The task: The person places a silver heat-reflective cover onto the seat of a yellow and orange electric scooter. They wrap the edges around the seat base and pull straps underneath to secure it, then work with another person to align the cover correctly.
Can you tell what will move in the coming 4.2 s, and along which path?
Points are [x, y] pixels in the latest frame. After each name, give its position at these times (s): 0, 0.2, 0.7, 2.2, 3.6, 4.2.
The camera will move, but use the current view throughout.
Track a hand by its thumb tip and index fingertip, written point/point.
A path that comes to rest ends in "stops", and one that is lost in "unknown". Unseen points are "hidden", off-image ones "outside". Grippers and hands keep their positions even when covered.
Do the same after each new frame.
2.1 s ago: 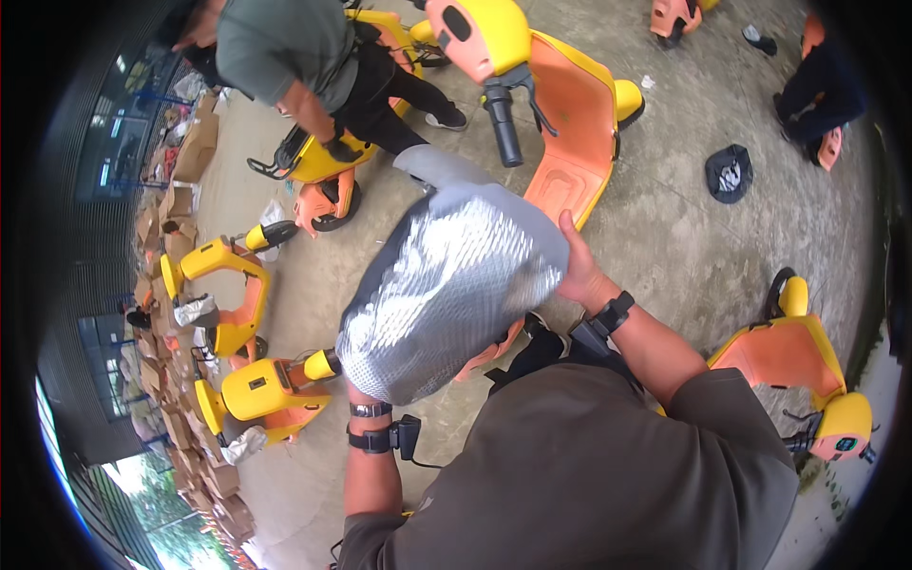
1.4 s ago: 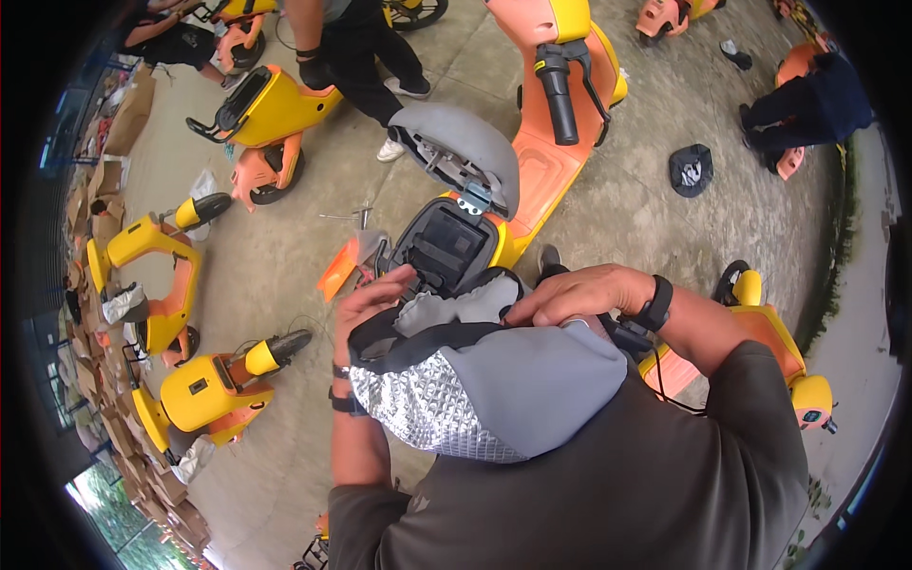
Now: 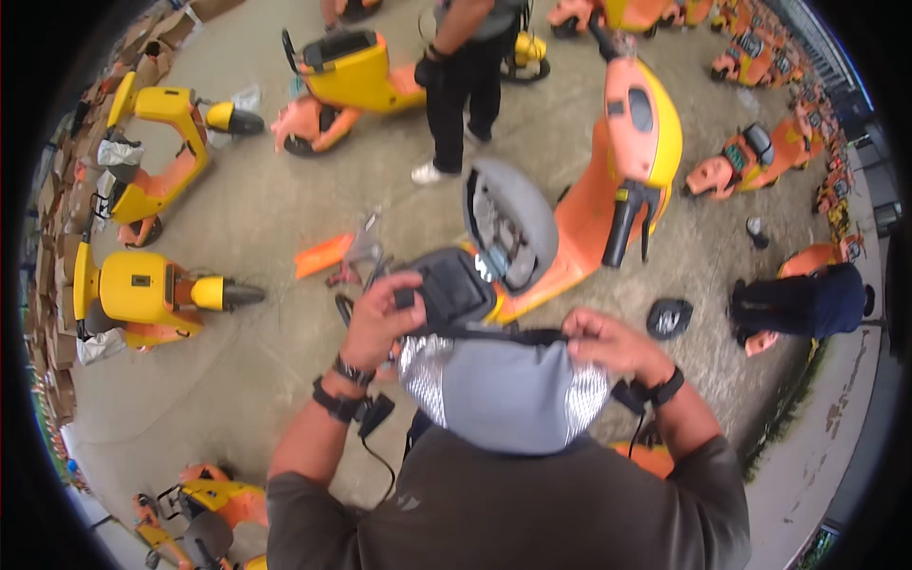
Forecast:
silver and gray seat cover: [503, 389] [500, 390] [502, 367] [494, 348] [500, 330] [483, 372]
left hand: [422, 317]/[421, 282] [426, 339]/[435, 310] [439, 318]/[449, 304] [411, 314]/[411, 296] [440, 284]/[441, 271] [420, 343]/[419, 334]
right hand: [569, 352]/[563, 343] [565, 363]/[555, 360] [583, 337]/[575, 340] [564, 304]/[551, 301] [571, 290]/[562, 288] [548, 340]/[547, 343]

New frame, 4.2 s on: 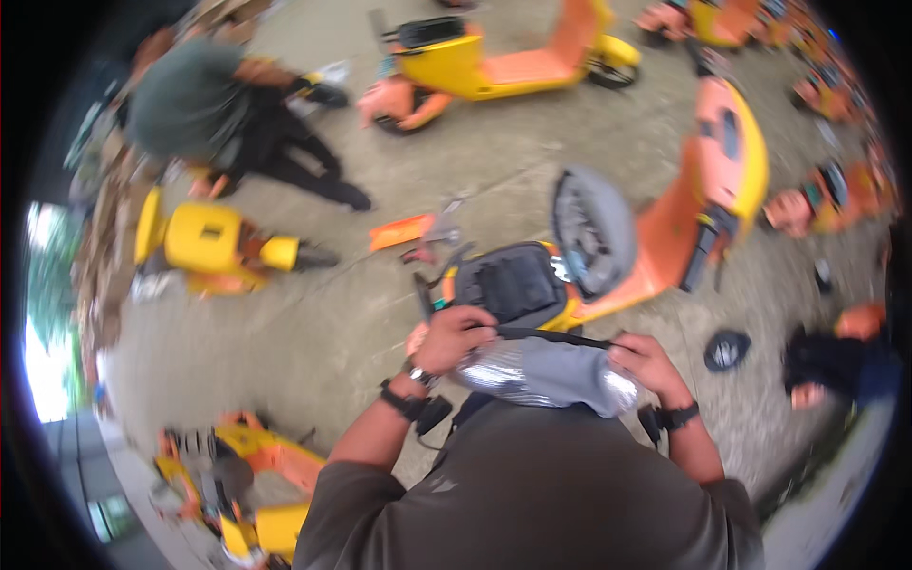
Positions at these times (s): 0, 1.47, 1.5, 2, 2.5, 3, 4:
silver and gray seat cover: [547, 373] [556, 368] [554, 369] [530, 397] [523, 411] [532, 405] [540, 390]
left hand: [492, 334]/[493, 325] [495, 316]/[500, 284] [489, 317]/[493, 286] [453, 333]/[449, 304] [443, 346]/[425, 306] [459, 350]/[456, 324] [474, 342]/[474, 333]
right hand: [615, 354]/[613, 357] [637, 334]/[630, 323] [634, 337]/[628, 326] [610, 374]/[603, 364] [595, 391]/[587, 388] [609, 389]/[604, 384] [607, 374]/[602, 365]

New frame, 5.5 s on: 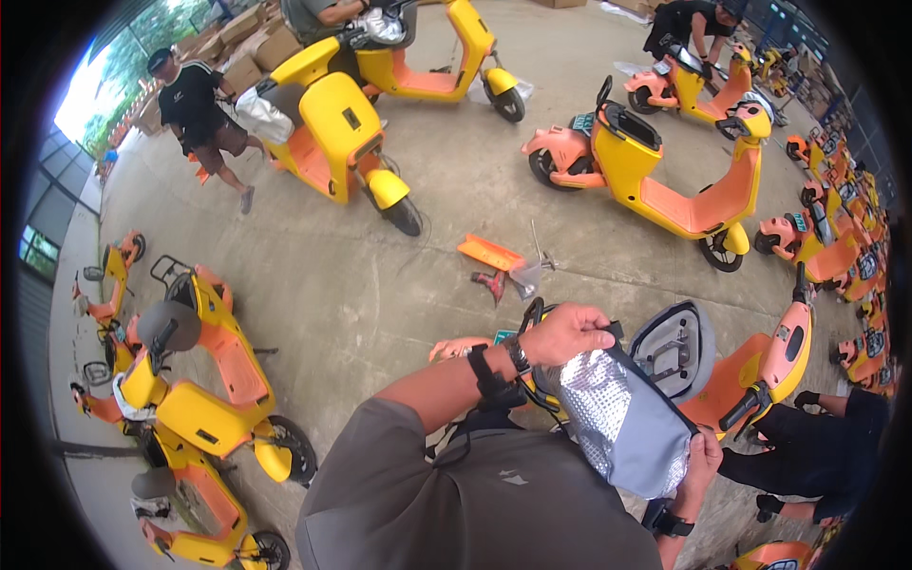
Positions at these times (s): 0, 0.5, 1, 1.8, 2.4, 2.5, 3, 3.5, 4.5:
silver and gray seat cover: [626, 420] [613, 429] [646, 362] [623, 362] [630, 362] [637, 362] [660, 358] [652, 364] [676, 354]
left hand: [609, 342]/[610, 339] [597, 365]/[601, 353] [664, 295]/[665, 285] [665, 313]/[665, 306] [600, 314]/[599, 330] [609, 340]/[609, 352] [656, 316]/[658, 332] [644, 322]/[644, 335] [668, 305]/[663, 308]
right hand: [698, 433]/[693, 430] [686, 436]/[680, 433] [671, 405]/[663, 408] [647, 395]/[642, 389] [652, 399]/[642, 392] [657, 401]/[646, 394] [658, 396]/[648, 392] [652, 407]/[648, 401] [691, 403]/[686, 399]

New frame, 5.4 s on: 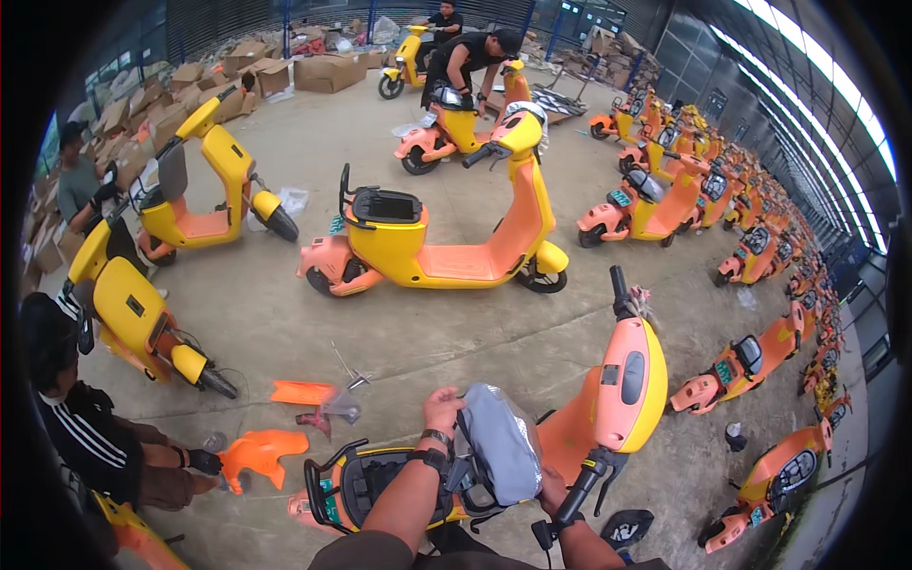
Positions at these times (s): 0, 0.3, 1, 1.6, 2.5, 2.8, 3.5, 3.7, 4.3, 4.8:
silver and gray seat cover: [502, 442] [495, 444] [497, 444] [515, 427] [508, 431] [490, 435] [474, 433] [480, 434] [453, 437] [453, 439]
left hand: [465, 402]/[456, 389] [460, 406]/[455, 395] [467, 423]/[457, 404] [490, 432]/[478, 411] [506, 506]/[494, 488] [493, 489]/[487, 484] [471, 491]/[458, 504] [476, 494]/[460, 504] [475, 496]/[467, 498] [466, 499]/[463, 492]
right hand: [536, 469]/[530, 469] [520, 475]/[519, 472] [518, 470]/[517, 471] [531, 458]/[527, 451] [517, 499]/[518, 493] [507, 485]/[501, 488] [497, 482]/[494, 486] [505, 480]/[502, 485] [468, 496]/[461, 495] [466, 496]/[459, 501]

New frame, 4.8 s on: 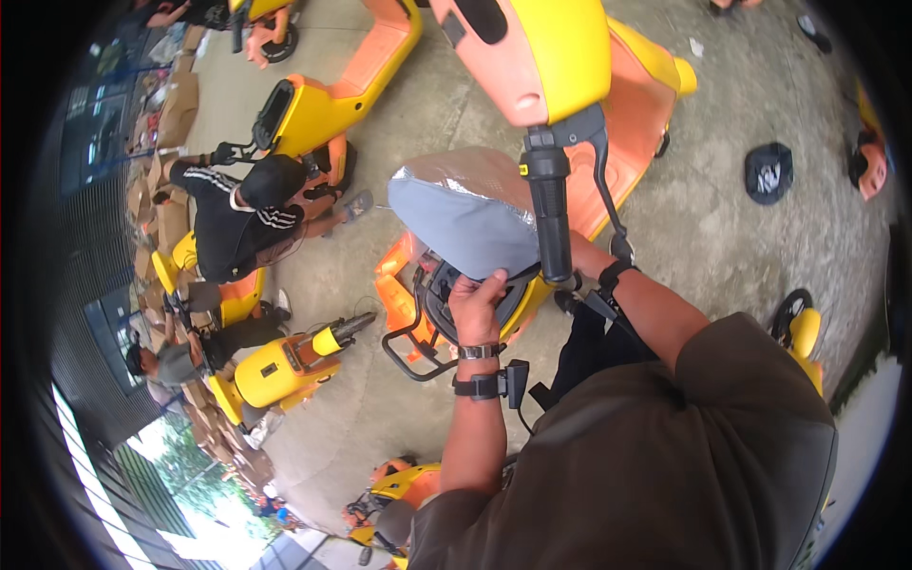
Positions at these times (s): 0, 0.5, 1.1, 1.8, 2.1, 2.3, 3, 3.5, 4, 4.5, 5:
silver and gray seat cover: [463, 212] [482, 213] [513, 167] [495, 168] [500, 166] [506, 160] [514, 141] [522, 153] [506, 176] [484, 192] [463, 201]
left hand: [498, 274]/[491, 269] [420, 238]/[426, 237] [445, 190]/[444, 188] [428, 159]/[421, 155] [433, 158]/[427, 153] [440, 155]/[435, 147] [453, 150]/[451, 135] [471, 148]/[472, 134] [428, 203]/[432, 203] [538, 256]/[512, 258] [525, 241]/[516, 257]
right hand: [544, 244]/[544, 253] [566, 249]/[564, 253] [601, 240]/[602, 254] [483, 137]/[487, 122] [498, 132]/[511, 122] [501, 133]/[518, 125] [460, 124]/[483, 118] [460, 123]/[477, 119] [435, 135]/[444, 121] [552, 425]/[551, 408] [631, 261]/[625, 251]

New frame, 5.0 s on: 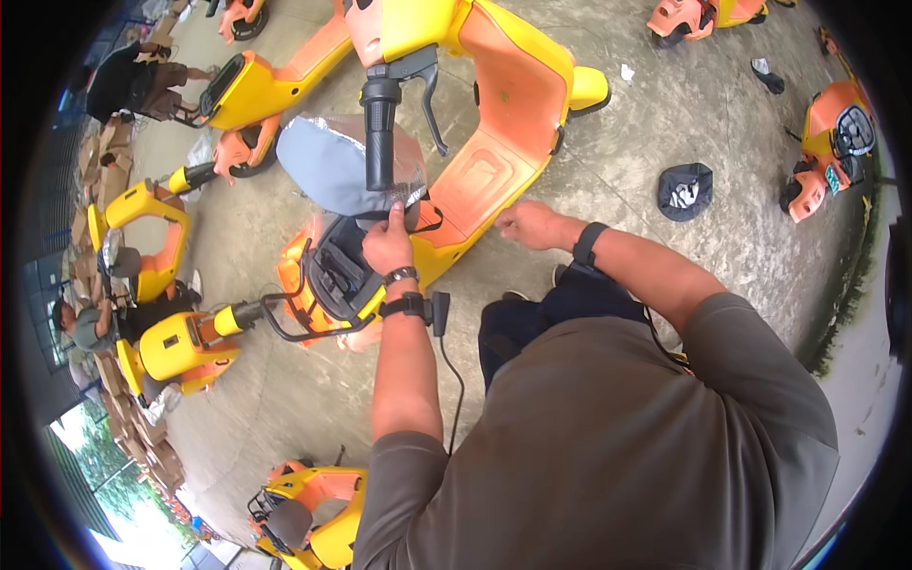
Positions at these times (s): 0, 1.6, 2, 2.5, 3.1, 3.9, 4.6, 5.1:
silver and gray seat cover: [349, 165] [375, 179] [365, 187] [359, 163] [378, 159] [368, 159] [373, 166] [395, 146]
left hand: [399, 208]/[392, 227] [371, 217]/[367, 239] [382, 238]/[380, 253] [387, 236]/[387, 256] [393, 238]/[397, 252] [364, 205]/[347, 206] [422, 229]/[407, 218] [439, 236]/[431, 234]
right hand: [506, 238]/[502, 231] [421, 159]/[412, 167] [427, 211]/[424, 214] [426, 205]/[428, 207] [454, 197]/[446, 192] [432, 180]/[431, 191] [429, 196]/[432, 208] [446, 215]/[445, 215]

